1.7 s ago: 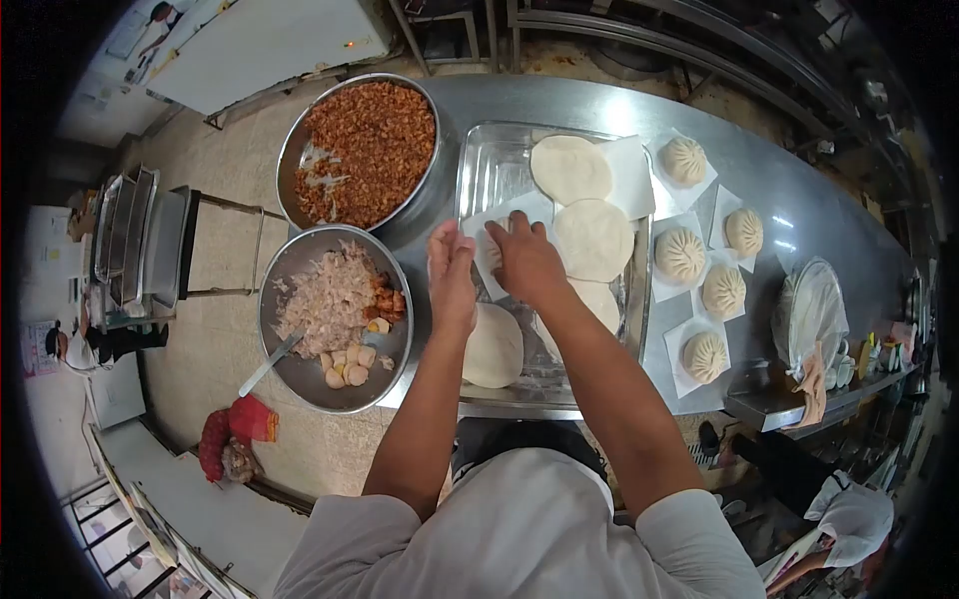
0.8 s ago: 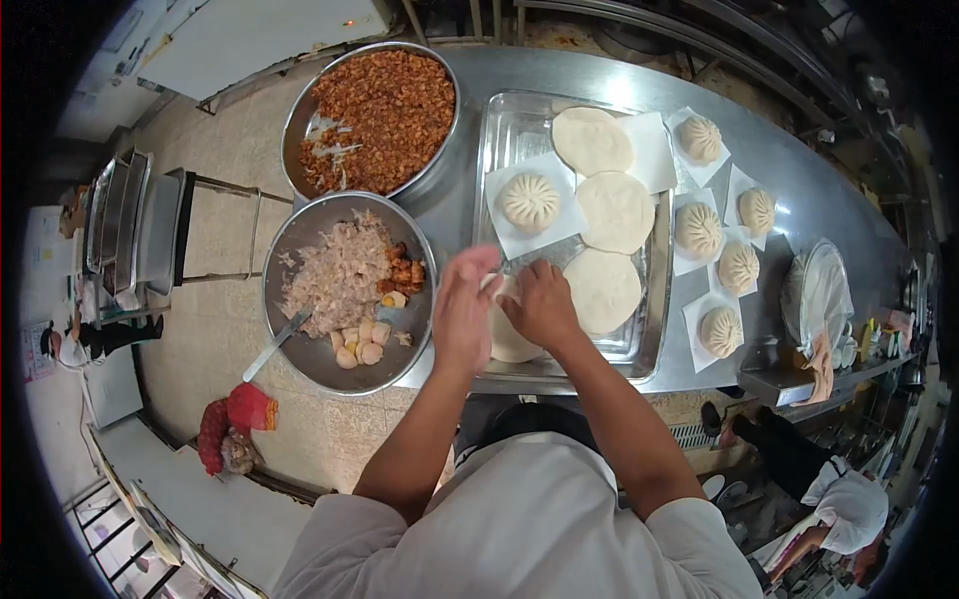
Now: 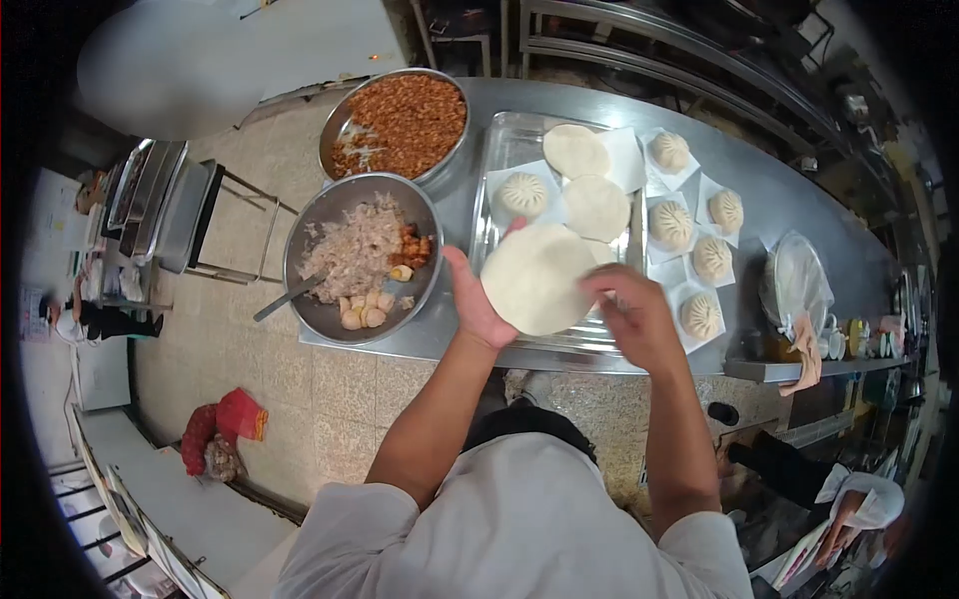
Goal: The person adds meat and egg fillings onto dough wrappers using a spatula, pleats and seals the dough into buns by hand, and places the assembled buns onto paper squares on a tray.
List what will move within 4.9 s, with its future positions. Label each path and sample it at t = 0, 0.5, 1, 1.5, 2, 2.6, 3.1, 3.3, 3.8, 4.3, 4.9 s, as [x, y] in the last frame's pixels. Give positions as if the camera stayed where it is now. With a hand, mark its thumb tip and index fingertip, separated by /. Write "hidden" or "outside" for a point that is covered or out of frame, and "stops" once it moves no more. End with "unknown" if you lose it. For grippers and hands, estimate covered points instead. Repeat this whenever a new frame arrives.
round dough wrapper: [541, 279] [539, 318] [238, 291] [218, 286] [239, 237] [269, 161] [290, 112] [302, 104] [319, 118] stops
flat metal spatula: [288, 297] [288, 297] [310, 286] [333, 275] [359, 272] [305, 186] [324, 139] [345, 107] [360, 105] [347, 108] [350, 135]
left hand: [436, 247]/[526, 221] [464, 286]/[543, 268] [191, 290]/[231, 256] [187, 279]/[214, 256] [216, 220]/[246, 208] [257, 137]/[289, 141] [277, 94]/[305, 94] [294, 88]/[320, 93] [315, 98]/[337, 108] [312, 91]/[336, 102] [319, 96]/[338, 108]
right hand: [596, 305]/[591, 292] [658, 373]/[656, 362] [282, 344]/[282, 323] [339, 301]/[344, 301] [370, 305]/[374, 303] [277, 241]/[289, 218] [294, 181]/[307, 166] [323, 133]/[337, 117] [347, 116]/[355, 113] [333, 123]/[344, 115] [331, 151]/[342, 145]

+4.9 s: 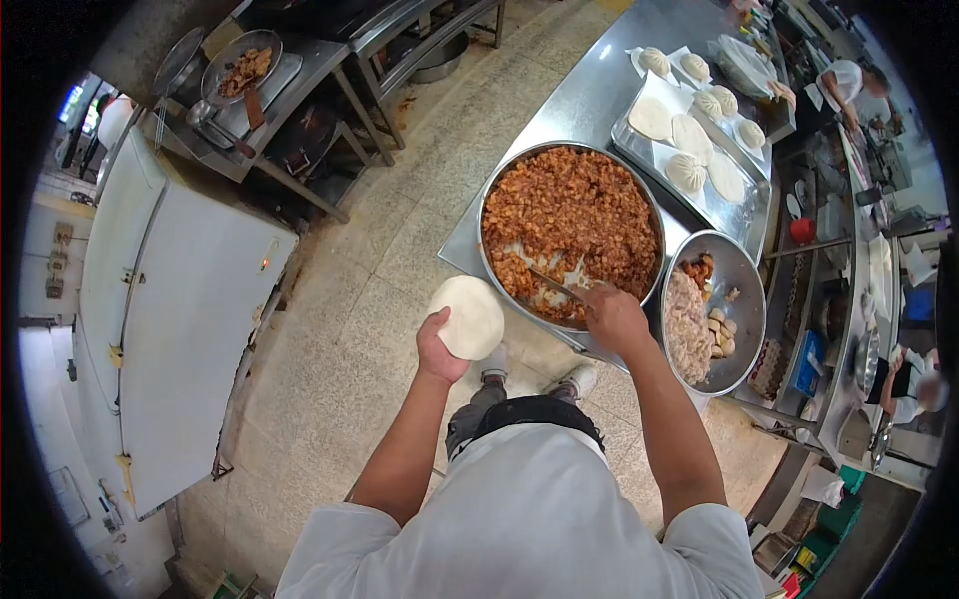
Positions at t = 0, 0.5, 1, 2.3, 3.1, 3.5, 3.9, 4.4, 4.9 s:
round dough wrapper: [468, 317] [478, 311] [473, 325] [460, 322] [483, 329] [514, 300] [597, 287] [683, 333] [686, 354]
flat metal spatula: [556, 285] [559, 309] [506, 341] [570, 281] [556, 327] [557, 322] [648, 341] [718, 380] [708, 373]
left hand: [443, 309]/[465, 292] [457, 300]/[477, 285] [447, 315]/[472, 295] [436, 311]/[458, 299] [458, 317]/[484, 304] [489, 290]/[514, 268] [564, 262]/[596, 246] [678, 318]/[689, 304] [684, 347]/[689, 315]
right hand: [592, 309]/[581, 295] [589, 327]/[578, 312] [560, 372]/[545, 357] [582, 313]/[567, 294] [600, 353]/[587, 336] [616, 372]/[603, 351] [686, 404]/[685, 379] [745, 429]/[748, 411] [743, 404]/[743, 391]

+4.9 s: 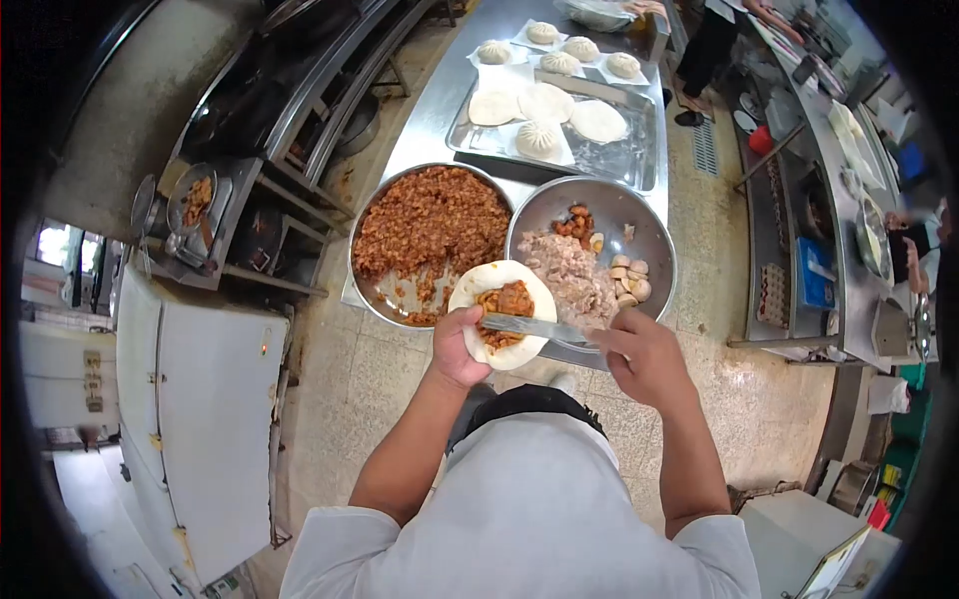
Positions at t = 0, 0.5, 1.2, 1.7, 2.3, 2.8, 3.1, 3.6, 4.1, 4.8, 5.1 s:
round dough wrapper: [502, 314] [424, 300] [422, 266] [450, 272] [494, 230] [524, 250] [521, 254] [505, 275] [490, 286] [485, 285] [467, 298]
flat metal spatula: [536, 326] [464, 326] [587, 253] [571, 242] [549, 239] [550, 270] [540, 275] [583, 290] [525, 287] [530, 313] [560, 328]
left hand: [476, 309]/[503, 275] [374, 290]/[427, 264] [386, 258]/[428, 236] [423, 267]/[454, 247] [479, 223]/[500, 208] [510, 245]/[531, 219] [510, 257]/[526, 222] [450, 257]/[509, 243] [467, 251]/[510, 257] [416, 255]/[491, 251] [431, 282]/[473, 269]
right hand: [617, 349]/[597, 333] [549, 326]/[519, 310] [620, 283]/[620, 273] [605, 262]/[600, 255] [590, 298]/[585, 280] [575, 346]/[574, 322] [571, 350]/[568, 325] [616, 356]/[613, 333] [586, 341]/[573, 320] [590, 362]/[587, 345] [608, 354]/[604, 346]

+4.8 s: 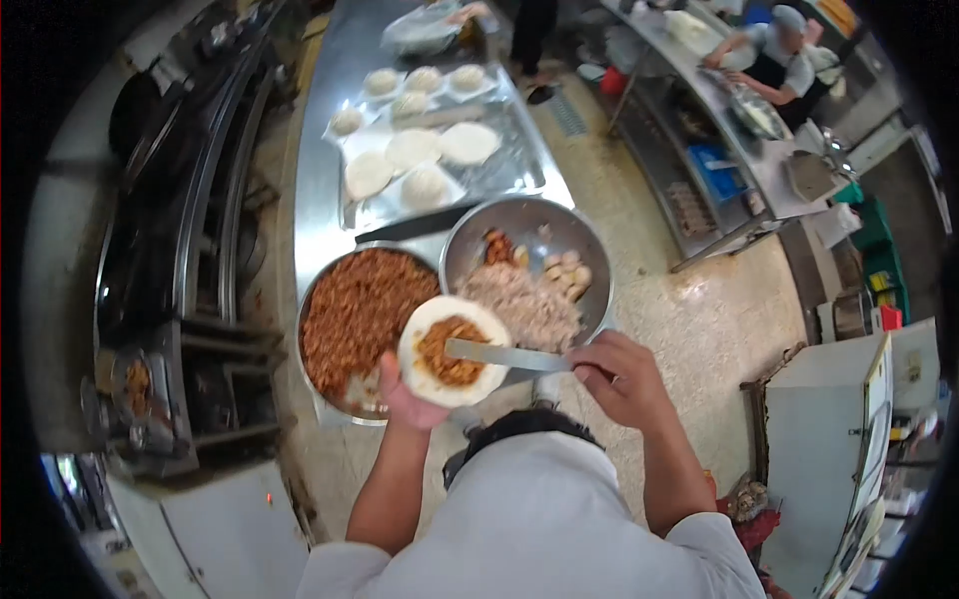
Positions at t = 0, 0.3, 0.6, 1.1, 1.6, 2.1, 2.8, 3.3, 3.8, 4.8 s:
round dough wrapper: [454, 352] [440, 369] [450, 387] [459, 369] [427, 359] [486, 325] [416, 343] [435, 384] [451, 346] [433, 361]
flat metal spatula: [509, 356] [538, 353] [540, 287] [527, 314] [545, 322] [513, 332] [530, 310] [528, 354] [501, 352] [548, 266]
left hand: [379, 357]/[441, 318] [401, 373]/[430, 340] [415, 386]/[441, 356] [426, 369]/[454, 342] [393, 360]/[422, 331] [456, 317]/[480, 295] [401, 364]/[401, 324] [391, 389]/[429, 358] [426, 351]/[447, 320] [391, 370]/[423, 335]
right hand: [583, 369]/[574, 357] [591, 352]/[584, 348] [596, 296]/[583, 287] [558, 325]/[552, 322] [580, 328]/[570, 321] [573, 360]/[560, 347] [585, 331]/[570, 322] [564, 362]/[554, 352] [550, 379]/[535, 363] [578, 281]/[579, 281]

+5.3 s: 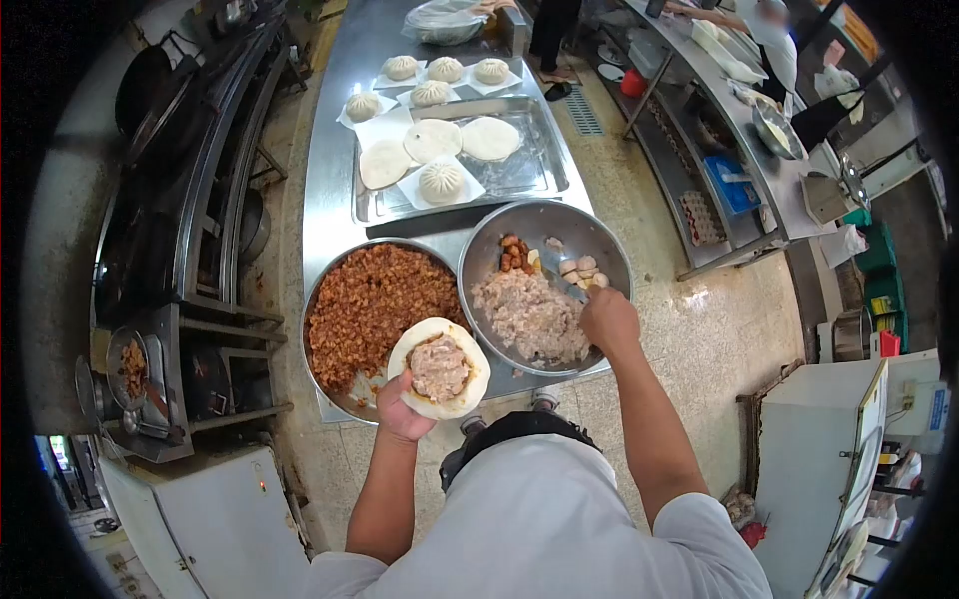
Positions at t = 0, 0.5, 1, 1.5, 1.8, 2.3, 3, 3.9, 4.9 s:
round dough wrapper: [439, 368] [446, 358] [454, 316] [480, 285] [501, 299] [470, 328] [464, 370] [468, 371] [701, 386]
flat metal spatula: [571, 291] [559, 264] [546, 251] [527, 284] [539, 310] [521, 333] [491, 391] [501, 402] [587, 369]
boiled egg piece: [533, 259] [531, 238] [520, 221] [484, 278] [478, 299] [469, 336] [460, 368] [458, 364] [709, 395]
left hand: [404, 373]/[434, 340] [412, 366]/[441, 333] [433, 321]/[446, 290] [468, 282]/[472, 256] [492, 305]/[498, 269] [442, 337]/[480, 299] [422, 362]/[467, 335] [424, 365]/[469, 330] [707, 407]/[701, 373]
right hand: [595, 304]/[593, 299] [582, 289]/[582, 281] [572, 280]/[570, 269] [587, 330]/[575, 310] [603, 355]/[590, 335] [597, 370]/[581, 355] [569, 392]/[560, 382] [576, 402]/[563, 395] [743, 372]/[699, 364]

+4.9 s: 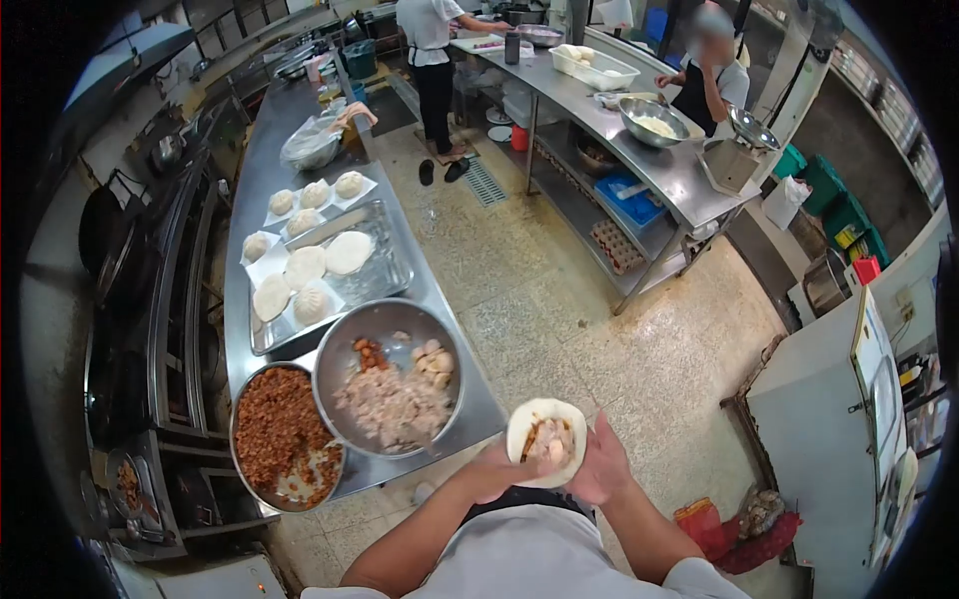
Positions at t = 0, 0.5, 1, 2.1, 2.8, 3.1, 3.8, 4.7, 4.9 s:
round dough wrapper: [547, 442] [636, 380] [598, 331] [530, 228] [504, 258] [512, 258] [537, 257] stops
flat metal spatula: [389, 448] [430, 431] stops
boiled egg piece: [556, 449] [640, 387] [599, 336] [536, 226] [513, 254] [525, 257] [547, 257] stops
left hand: [549, 465]/[552, 425] [639, 384]/[627, 368] [611, 335]/[588, 314] [495, 217]/[511, 215] [446, 282]/[484, 229] [447, 289]/[487, 235] [475, 273]/[512, 231] [477, 266]/[521, 225] [473, 269]/[521, 226]
right hand: [604, 411]/[543, 418] [664, 359]/[632, 357] [621, 304]/[590, 311] [553, 187]/[527, 212] [530, 240]/[528, 245] [544, 236]/[549, 243] [562, 236]/[566, 235] [557, 223]/[558, 224] [557, 231]/[554, 231]

